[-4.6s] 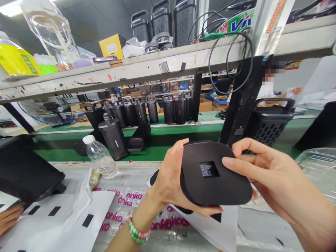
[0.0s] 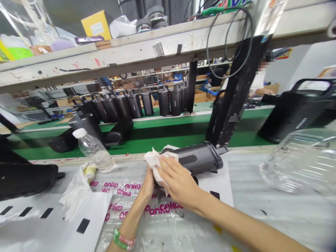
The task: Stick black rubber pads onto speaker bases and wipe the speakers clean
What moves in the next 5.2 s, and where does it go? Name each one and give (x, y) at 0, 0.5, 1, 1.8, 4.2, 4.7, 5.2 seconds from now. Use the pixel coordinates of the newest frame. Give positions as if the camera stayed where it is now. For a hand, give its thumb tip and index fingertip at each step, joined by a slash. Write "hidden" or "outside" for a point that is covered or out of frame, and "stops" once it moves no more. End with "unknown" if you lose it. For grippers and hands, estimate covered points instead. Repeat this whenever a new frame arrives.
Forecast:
black speaker with handle: hidden (184, 162) (195, 170) (202, 170) (205, 178) (207, 176) (200, 170)
white wiping cloth: (159, 165) (221, 152) (237, 175) (184, 165) (231, 154) (250, 168) (243, 164)
right hand: (162, 180)/(154, 168) (229, 143)/(224, 147) (224, 152)/(226, 161) (174, 172)/(168, 159) (238, 153)/(237, 160) (249, 154)/(248, 165) (237, 154)/(243, 163)

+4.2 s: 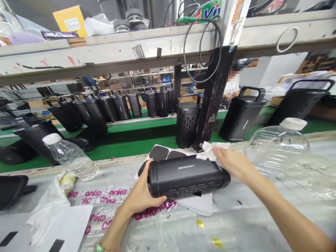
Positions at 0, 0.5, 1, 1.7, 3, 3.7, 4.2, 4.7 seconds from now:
black speaker with handle: (188, 176) (190, 174) (184, 169) (182, 169) (190, 175) (187, 174) (211, 169) (182, 178)
white wiping cloth: (211, 151) (227, 163) (222, 160) (186, 156) (229, 156) (212, 152) (257, 126) hidden
left hand: (163, 196)/(152, 158) (163, 195)/(161, 176) (163, 190)/(145, 156) (159, 194)/(149, 157) (161, 200)/(152, 160) (160, 195)/(153, 161) (187, 213)/(174, 171) (186, 170)/(172, 136)
right hand: (216, 150)/(216, 157) (226, 150)/(225, 161) (216, 151)/(222, 159) (177, 165)/(174, 160) (237, 148)/(234, 157) (214, 151)/(210, 154) (269, 114)/(267, 124) unknown

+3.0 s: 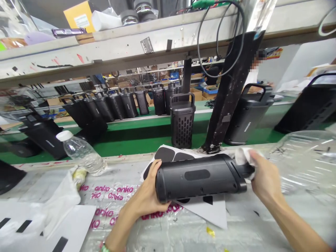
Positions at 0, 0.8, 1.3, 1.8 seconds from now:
black speaker with handle: (200, 178) (196, 177) (226, 176) (192, 184)
white wiping cloth: (245, 160) (225, 154) (286, 128) hidden
left hand: (168, 201)/(159, 160) (167, 196)/(160, 161) (196, 220)/(182, 174) (197, 176)/(181, 137)
right hand: (255, 151)/(251, 161) (228, 154)/(222, 156) (307, 114)/(301, 126) unknown

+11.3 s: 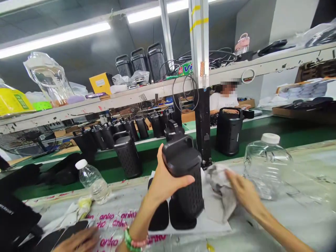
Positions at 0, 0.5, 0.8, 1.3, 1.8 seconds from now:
black speaker with handle: (185, 181) (183, 181) (182, 181) (184, 179) (192, 176)
white wiping cloth: (222, 189) (191, 157) (196, 165) (208, 142) hidden
right hand: (229, 177)/(222, 183) (172, 169)/(162, 159) (210, 158)/(201, 152) (205, 130)/(199, 129) unknown

